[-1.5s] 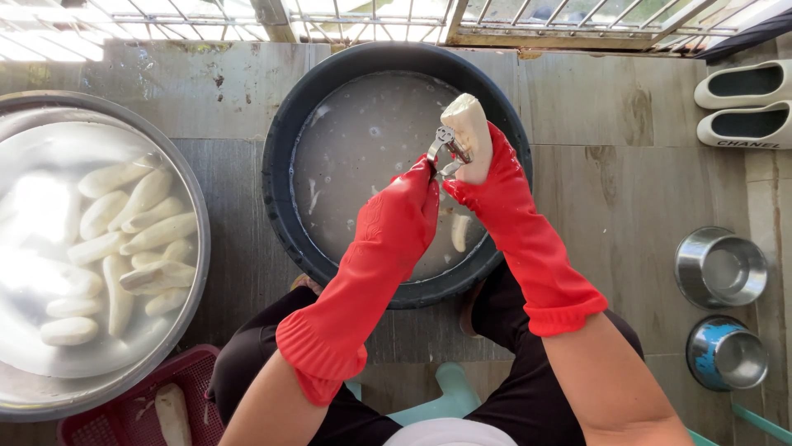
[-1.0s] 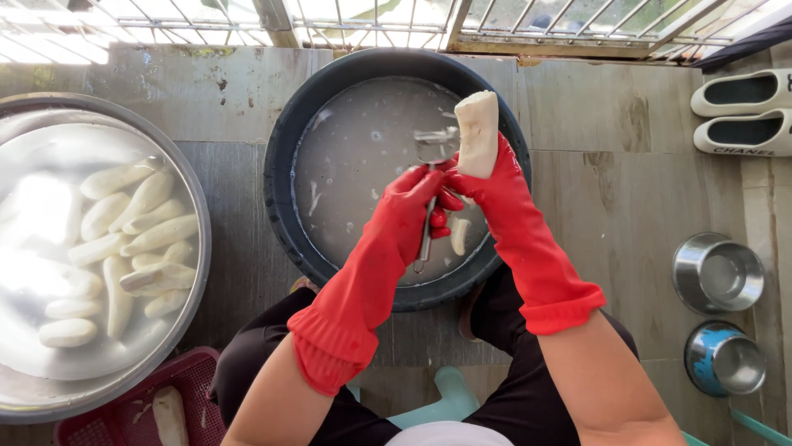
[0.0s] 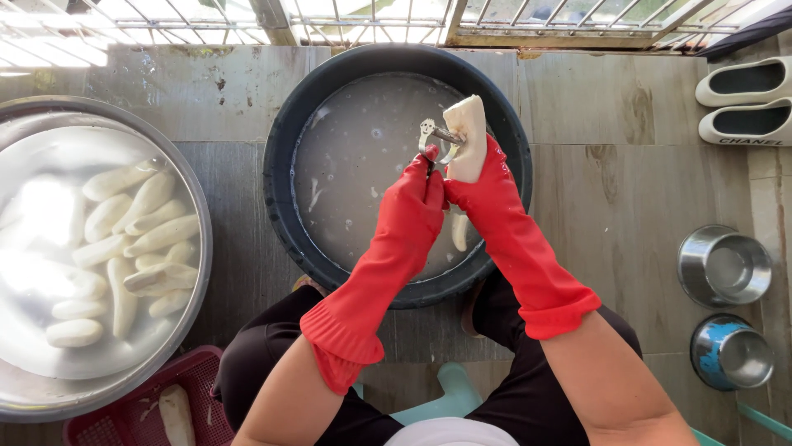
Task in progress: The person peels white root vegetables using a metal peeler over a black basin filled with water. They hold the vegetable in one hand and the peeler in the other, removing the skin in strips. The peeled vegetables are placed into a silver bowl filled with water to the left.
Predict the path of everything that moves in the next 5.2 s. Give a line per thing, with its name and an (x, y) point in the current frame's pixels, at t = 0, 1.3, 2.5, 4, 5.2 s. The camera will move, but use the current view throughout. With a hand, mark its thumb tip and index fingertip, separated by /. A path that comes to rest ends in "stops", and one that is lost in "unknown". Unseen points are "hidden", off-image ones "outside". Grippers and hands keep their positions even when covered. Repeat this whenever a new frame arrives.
white root vegetable: (468, 141) (471, 143) (463, 149) (472, 151) (454, 159)
metal Y-shaped peeler: (434, 151) (438, 143) (430, 149) (433, 148) (411, 153)
right hand: (435, 177)/(459, 139) (434, 180)/(461, 146) (430, 188)/(449, 154) (483, 154)/(467, 141) (472, 141)/(455, 130)

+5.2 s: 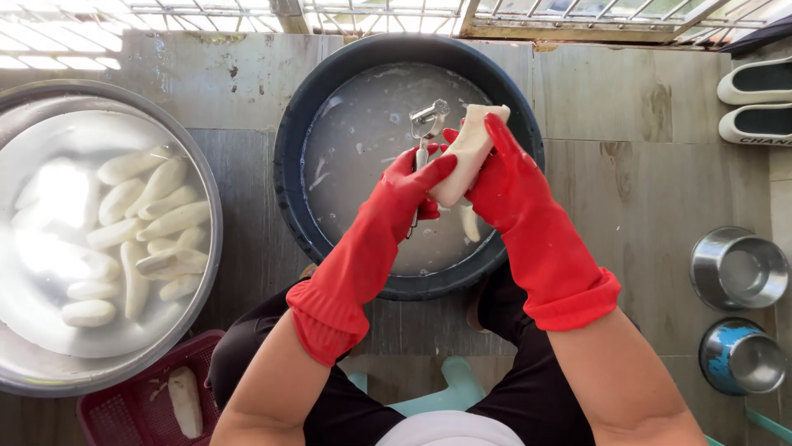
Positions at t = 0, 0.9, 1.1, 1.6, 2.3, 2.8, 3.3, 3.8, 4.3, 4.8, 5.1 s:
white root vegetable: (468, 154) (505, 146) (522, 135) (532, 130) (517, 136) (509, 135) (519, 143) (505, 154) (542, 155) (516, 149) (504, 151)
metal Y-shaped peeler: (423, 146) (462, 175) (435, 181) (429, 189) (461, 180) (466, 173) (453, 169) (460, 189) (403, 179) (455, 189) (395, 166)
left hand: (455, 158)/(435, 150) (455, 192)/(453, 174) (428, 198)/(429, 179) (424, 203)/(425, 186) (449, 198)/(450, 173) (457, 191)/(455, 157) (444, 192)/(445, 160) (447, 200)/(460, 170) (396, 193)/(404, 167) (430, 196)/(450, 169) (384, 179)/(393, 154)
right hand: (487, 135)/(469, 124) (533, 109)/(498, 108) (551, 100)/(519, 98) (570, 114)/(541, 95) (533, 104)/(529, 103) (517, 113)/(527, 105) (544, 124)/(528, 115) (528, 142)/(505, 135) (574, 139)/(545, 124) (546, 134)/(519, 126) (519, 133)/(500, 109)

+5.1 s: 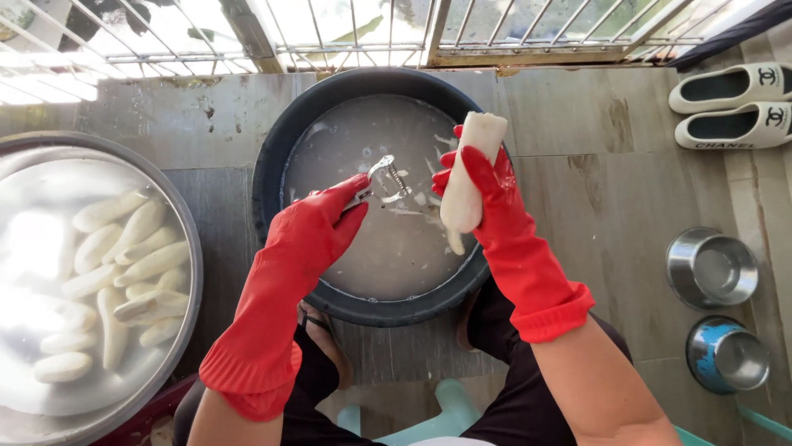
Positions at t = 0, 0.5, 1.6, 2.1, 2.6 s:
white root vegetable: (470, 172) (435, 233) (426, 247) (426, 245) (425, 236)
metal Y-shaped peeler: (369, 192) (369, 229) (379, 236) (333, 219) (334, 219)
left hand: (358, 205)/(366, 181) (358, 236)/(362, 229) (368, 240)/(359, 245) (342, 232)/(340, 243) (347, 230)/(342, 232)
right hand: (482, 155)/(464, 134) (410, 246)/(410, 220) (411, 269)/(406, 240) (430, 277)/(417, 225) (434, 265)/(414, 210)

